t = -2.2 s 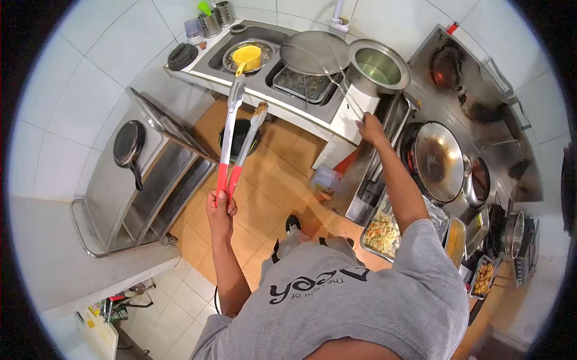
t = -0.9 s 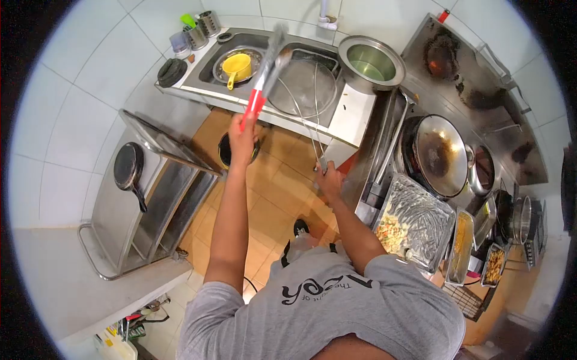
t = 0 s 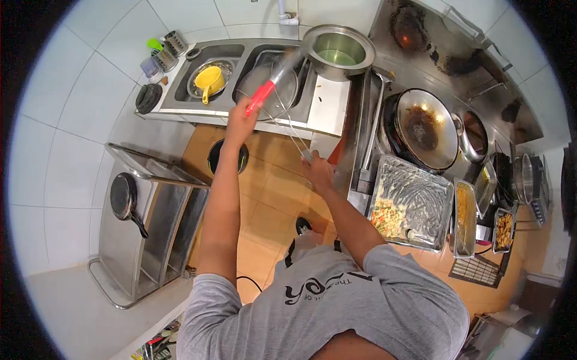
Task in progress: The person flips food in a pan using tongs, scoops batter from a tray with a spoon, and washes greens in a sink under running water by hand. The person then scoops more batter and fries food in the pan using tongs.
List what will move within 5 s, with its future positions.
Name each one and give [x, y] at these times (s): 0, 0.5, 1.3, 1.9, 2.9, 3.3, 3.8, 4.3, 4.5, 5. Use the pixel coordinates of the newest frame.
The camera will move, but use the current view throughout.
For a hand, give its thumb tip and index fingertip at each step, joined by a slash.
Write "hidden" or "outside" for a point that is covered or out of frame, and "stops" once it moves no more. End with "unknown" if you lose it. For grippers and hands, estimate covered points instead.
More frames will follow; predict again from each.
red-handled metal tongs: [273, 79] [226, 89] [328, 128] [365, 164] [318, 136] [276, 137] [284, 136] [344, 141] [346, 151] [345, 159]
round mesh skimmer: [270, 93] [283, 86] [464, 123] [453, 152] [473, 151] [464, 161] [463, 158] [475, 158] [468, 149] [455, 150]
left hand: [257, 103]/[251, 108] [225, 121]/[226, 122] [317, 173]/[314, 185] [358, 212]/[357, 219] [300, 184]/[299, 194] [258, 181]/[260, 192] [272, 186]/[273, 194] [342, 202]/[337, 207] [346, 212]/[342, 215] [346, 224]/[345, 233]
right hand: [303, 159]/[314, 156] [310, 158]/[321, 155] [473, 195]/[473, 188] [481, 202]/[482, 199] [495, 190]/[493, 197] [498, 180]/[492, 174] [505, 175]/[498, 169] [509, 171]/[502, 167] [501, 169]/[494, 162] [485, 192]/[480, 182]

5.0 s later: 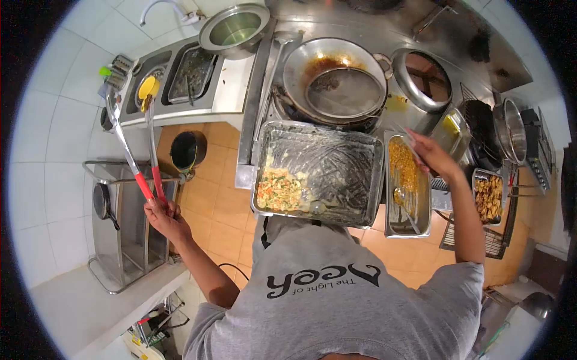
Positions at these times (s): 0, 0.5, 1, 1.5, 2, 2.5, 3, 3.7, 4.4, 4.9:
red-handled metal tongs: [139, 151] [130, 156] [125, 139] [95, 161] [94, 165] [93, 156] [103, 158] [124, 127] [128, 130] [123, 129]
round mesh skimmer: [345, 94] [329, 71] [240, 77] [153, 69] [152, 63] [147, 65] [150, 85] [337, 82] [339, 75] [361, 92]
left hand: [150, 200]/[158, 207] [140, 204]/[148, 210] [121, 173]/[126, 178] [95, 184]/[100, 189] [96, 188]/[101, 193] [98, 183]/[101, 185] [103, 187]/[110, 178] [118, 167]/[127, 156] [135, 181]/[144, 167] [132, 183]/[142, 169]
right hand: [413, 144]/[406, 131] [367, 148]/[372, 129] [259, 173]/[280, 151] [177, 113]/[179, 105] [184, 97]/[180, 88] [181, 97]/[175, 87] [180, 115]/[174, 101] [391, 147]/[398, 123] [397, 116]/[398, 104] [421, 145]/[419, 126]

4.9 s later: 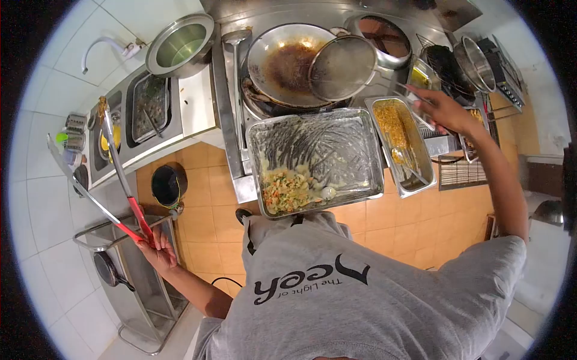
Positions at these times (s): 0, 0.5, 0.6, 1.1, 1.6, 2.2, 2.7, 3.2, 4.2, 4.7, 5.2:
red-handled metal tongs: [103, 187] [106, 212] [101, 220] [105, 195] [105, 215] [91, 209] [79, 232] [78, 245] [69, 216] [71, 222] [76, 213]
round mesh skimmer: [343, 68] [314, 64] [304, 59] [356, 62] [319, 63] [293, 67] [139, 117] [103, 112] [129, 126] [144, 124] [151, 128]
left hand: [136, 242]/[139, 222] [142, 263]/[146, 242] [139, 269]/[143, 248] [139, 251]/[142, 228] [140, 266]/[143, 244] [124, 263]/[126, 245] [98, 267]/[98, 252] [95, 276]/[96, 265] [85, 248]/[83, 238] [86, 257]/[85, 246] [87, 248]/[88, 241]
right hand: [417, 104]/[407, 86] [388, 77]/[379, 64] [380, 77]/[371, 63] [428, 77]/[416, 60] [392, 77]/[382, 64] [351, 126]/[350, 110] [198, 163]/[205, 137] [144, 138]/[140, 125] [174, 167]/[186, 163] [184, 169]/[196, 167] [191, 172]/[202, 169]

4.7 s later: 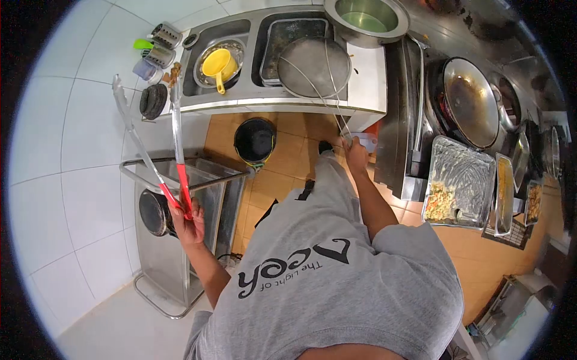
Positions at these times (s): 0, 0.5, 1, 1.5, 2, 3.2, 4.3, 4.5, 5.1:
red-handled metal tongs: [160, 148] [176, 138] [176, 134] [167, 155] [156, 175] [531, 176] [475, 179] [478, 177] [459, 177]
round mesh skimmer: [315, 68] [317, 77] [317, 81] [315, 47] [323, 61] [552, 161] [537, 118] stops
left hand: [175, 211]/[173, 192] [181, 198]/[183, 186] [184, 195]/[185, 178] [185, 217]/[184, 195] [191, 242]/[184, 214] [496, 251]/[501, 233] [487, 244]/[462, 229] [487, 239]/[465, 223] [449, 225]/[443, 223]
right hand: [343, 140]/[353, 143] [346, 145]/[356, 147] [350, 148]/[360, 151] [365, 136]/[358, 157] [357, 149]/[358, 152] [544, 195]/[537, 197] [538, 129]/[533, 130] [543, 143]/[540, 142] [478, 217]/[476, 214]

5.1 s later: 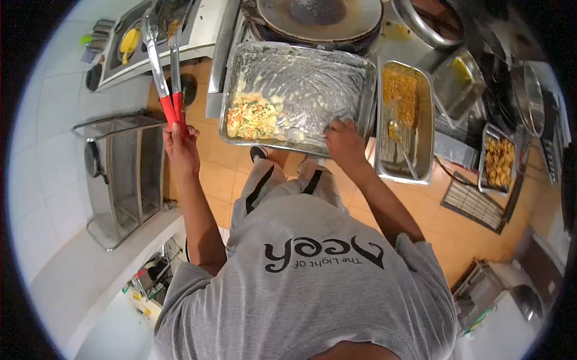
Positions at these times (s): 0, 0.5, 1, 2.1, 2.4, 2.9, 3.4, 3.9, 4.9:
red-handled metal tongs: [168, 72] [181, 77] [185, 82] [179, 83] [174, 84] [165, 97] [148, 122] [150, 120] [196, 73]
metal batter spoon: [311, 139] [308, 135] [307, 125] [259, 117] [277, 112] [324, 6] outside outside [253, 109]
left hand: [174, 126]/[178, 127] [181, 115]/[183, 118] [196, 124]/[199, 124] [195, 122]/[198, 120] [190, 121]/[193, 118] [184, 131]/[188, 133] [170, 151]/[170, 146] [170, 150]/[169, 144] [199, 113]/[204, 116]
right hand: [333, 140]/[330, 137] [324, 143]/[325, 140] [320, 120]/[321, 116] [270, 124]/[277, 123] [294, 119]/[300, 120] [334, 17]/[339, 15] [349, 9]/[347, 0] [349, 4]/[349, 3] [268, 98]/[264, 95]

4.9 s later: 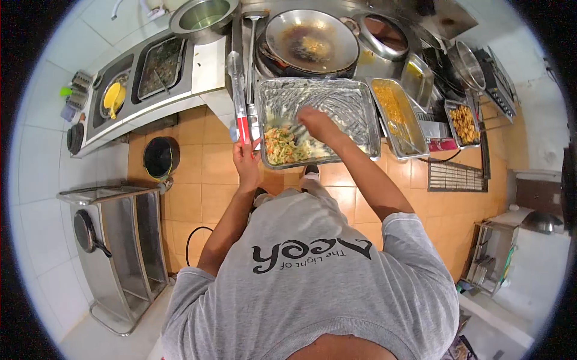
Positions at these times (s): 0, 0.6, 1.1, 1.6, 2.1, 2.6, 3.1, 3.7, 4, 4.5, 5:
red-handled metal tongs: [240, 101] [238, 96] [217, 94] [225, 101] [176, 117] [126, 110] [97, 69] [106, 57] [108, 56] [106, 64] [112, 67]
metal batter spoon: [297, 130] [324, 129] [342, 137] [354, 148] [348, 152] hidden hidden hidden hidden hidden hidden
thin metal scraper: [160, 81] [160, 81] [160, 81] [160, 81] [160, 81] [160, 81] [160, 81] [160, 81] [160, 81] [157, 76] [159, 58]
white faucet handle: hidden hidden hidden hidden hidden [122, 21] [147, 1] [147, 9] stops
left hand: [246, 140]/[249, 143] [245, 138]/[247, 143] [235, 149]/[236, 149] [242, 158]/[243, 158] [185, 163]/[192, 163] [118, 151]/[123, 157] [92, 92]/[97, 95] [92, 82]/[95, 87] [93, 83]/[95, 89] [95, 89]/[96, 96] [100, 91]/[100, 99]
right hand: [307, 120]/[303, 118] [328, 130]/[329, 127] [356, 149]/[356, 141] [365, 156]/[363, 141] [365, 149]/[368, 141] [241, 98]/[248, 90] [160, 1]/outside [156, 13]/[159, 12] [154, 14]/[154, 9] [161, 82]/[166, 79] [164, 61]/[168, 61]

